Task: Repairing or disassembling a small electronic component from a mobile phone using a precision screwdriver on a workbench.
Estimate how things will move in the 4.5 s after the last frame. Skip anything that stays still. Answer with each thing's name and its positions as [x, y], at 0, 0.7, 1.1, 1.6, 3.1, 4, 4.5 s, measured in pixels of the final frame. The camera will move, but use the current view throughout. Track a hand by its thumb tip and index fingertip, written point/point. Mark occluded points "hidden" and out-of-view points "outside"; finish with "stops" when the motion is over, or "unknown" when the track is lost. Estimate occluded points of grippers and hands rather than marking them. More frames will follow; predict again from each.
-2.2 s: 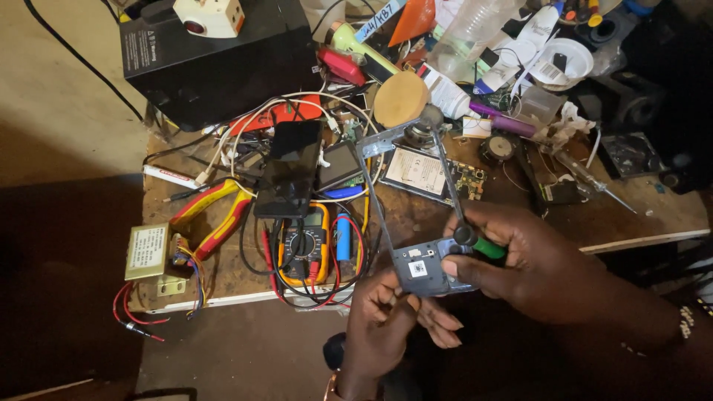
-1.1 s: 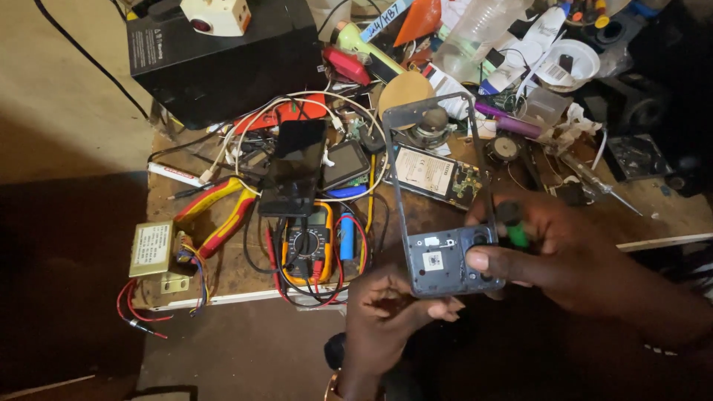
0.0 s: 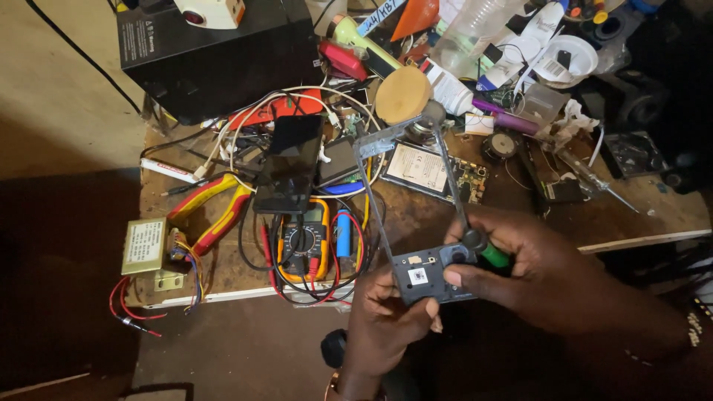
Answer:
dark gray phone frame: [421, 226] [428, 218] [399, 209] [389, 222] [342, 246] [320, 250] [320, 250]
green precision screwdriver: [494, 255] [493, 232] [492, 245] [480, 267] [474, 274] [457, 317] [454, 315]
left hand: [442, 298]/[437, 290] [423, 284]/[445, 276] [421, 280]/[445, 275] [441, 284]/[434, 268] [386, 299]/[398, 234] [287, 282]/[372, 244] [286, 279]/[370, 242]
right hand: [446, 276]/[451, 262] [450, 258]/[454, 249] [453, 257]/[464, 277] [440, 277]/[448, 299] [429, 283]/[428, 276] [406, 327]/[396, 316] [405, 322]/[394, 315]

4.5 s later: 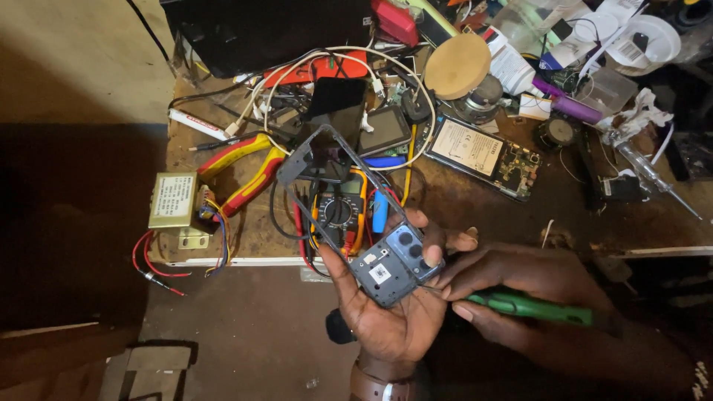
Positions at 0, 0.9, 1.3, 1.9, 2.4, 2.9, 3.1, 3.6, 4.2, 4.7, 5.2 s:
right hand: [460, 309]/[445, 300] [455, 317]/[451, 314] [452, 320]/[443, 314] [452, 311]/[444, 308] [450, 319]/[447, 312] [454, 315]/[447, 309] [449, 310]/[445, 306] [452, 312]/[447, 309] [452, 310]/[450, 310] [453, 319]/[447, 315] [461, 312]/[454, 308]

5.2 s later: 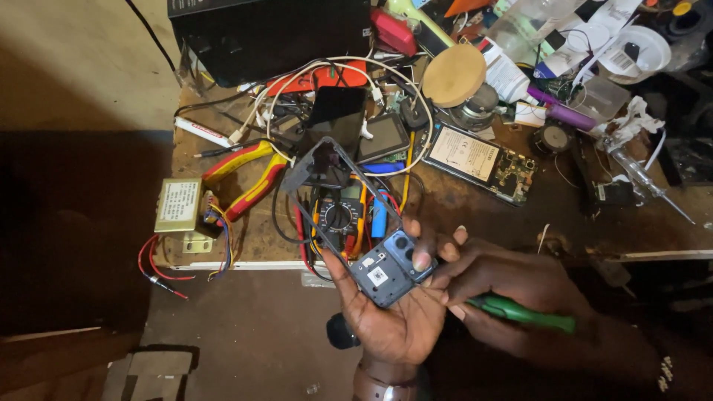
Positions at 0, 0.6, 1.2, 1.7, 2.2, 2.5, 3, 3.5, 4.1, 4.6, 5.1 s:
dark gray phone frame: [361, 229] [362, 230] [360, 227] [352, 225] [400, 267] [508, 337] [496, 326] [497, 317] [500, 317] [491, 314] [490, 315]
green precision screwdriver: [514, 312] [506, 316] [503, 315] [553, 284] [519, 228] [556, 268] [513, 247] [519, 246] [519, 240] [503, 249] [515, 244]
left hand: [322, 256]/[418, 229] [326, 257]/[416, 232] [325, 257]/[412, 231] [314, 268]/[393, 215] [489, 326]/[442, 191] [389, 246]/[462, 261] [494, 277]/[494, 284] [497, 283]/[488, 295] [500, 281]/[496, 286] [491, 275]/[488, 288] [494, 277]/[481, 291]
right hand: [456, 310]/[449, 307] [450, 319]/[444, 314] [448, 319]/[441, 315] [490, 280]/[476, 303] [471, 247]/[456, 234] [501, 289]/[492, 279] [491, 269]/[482, 274] [476, 281]/[507, 282] [477, 280]/[494, 288] [481, 270]/[482, 263] [485, 278]/[507, 276]

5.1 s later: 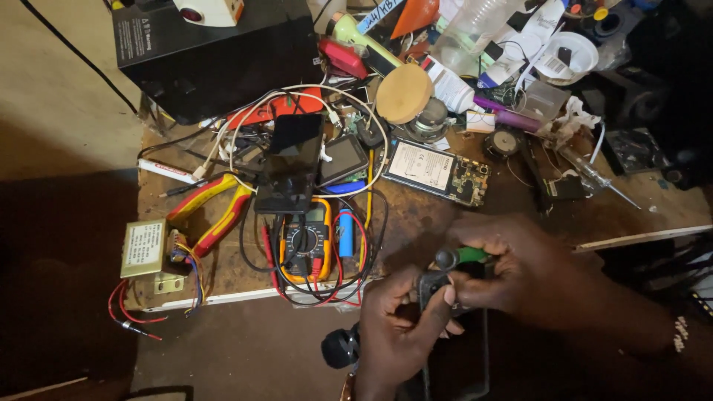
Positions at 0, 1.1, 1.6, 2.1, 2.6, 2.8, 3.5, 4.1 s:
green precision screwdriver: [469, 255] [481, 246] [476, 255] [472, 255] [470, 256] [471, 253] stops
right hand: [446, 291]/[464, 288] [457, 279]/[430, 279] [441, 293]/[445, 287] [429, 306]/[440, 295] [444, 284]/[439, 289] [452, 278]/[428, 274] [441, 285]/[444, 289] [439, 287]/[443, 293]

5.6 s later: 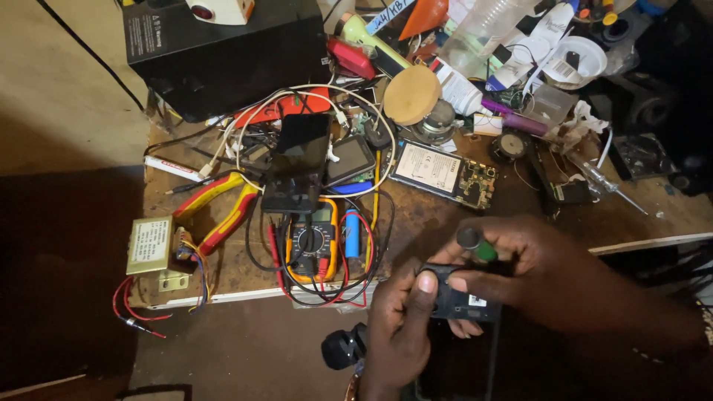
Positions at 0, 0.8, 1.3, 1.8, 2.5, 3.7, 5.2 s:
dark gray phone frame: [457, 329] [453, 329] [448, 328] [447, 327] [448, 327] [445, 318] [450, 323]
green precision screwdriver: [483, 250] [486, 249] [515, 247] [526, 228] [526, 233] [483, 250] [483, 240]
left hand: [431, 274]/[465, 242] [422, 270]/[457, 278] [422, 272]/[445, 290] [417, 273]/[440, 294] [417, 275]/[429, 300] [421, 273]/[440, 289] [429, 276]/[447, 290]
right hand: [446, 285]/[431, 283] [460, 279]/[438, 256] [491, 253]/[474, 262] [477, 243]/[475, 242] [469, 261]/[471, 266] [469, 271]/[478, 279] [461, 273]/[467, 281]

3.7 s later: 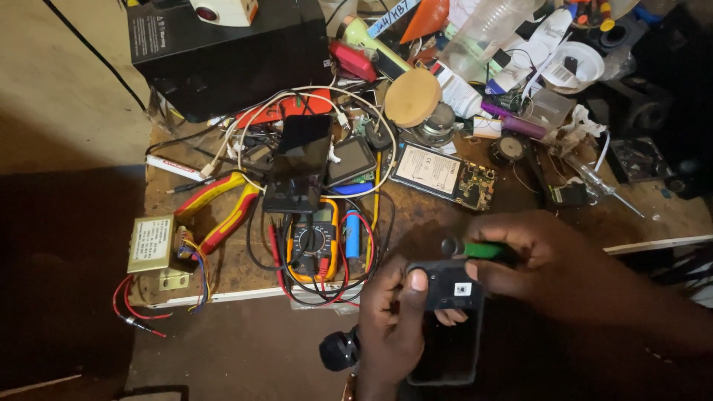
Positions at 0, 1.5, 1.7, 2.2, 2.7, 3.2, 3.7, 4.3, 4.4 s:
green precision screwdriver: [482, 251] [482, 240] [481, 245] [481, 246] [480, 241] [490, 231] [490, 237] [530, 206] [539, 204]
left hand: [421, 272]/[440, 289] [429, 275]/[446, 289] [436, 278]/[456, 277] [434, 278]/[452, 290] [419, 273]/[434, 293] [418, 272]/[433, 293] [412, 278]/[420, 297] [431, 284]/[431, 269] [426, 281]/[419, 275]
right hand: [468, 272]/[477, 280] [461, 273]/[467, 281] [454, 273]/[473, 282] [458, 280]/[467, 291] [487, 283]/[452, 281] [493, 261]/[452, 247] [463, 272]/[455, 266] [493, 214]/[502, 237] [501, 217]/[500, 220]

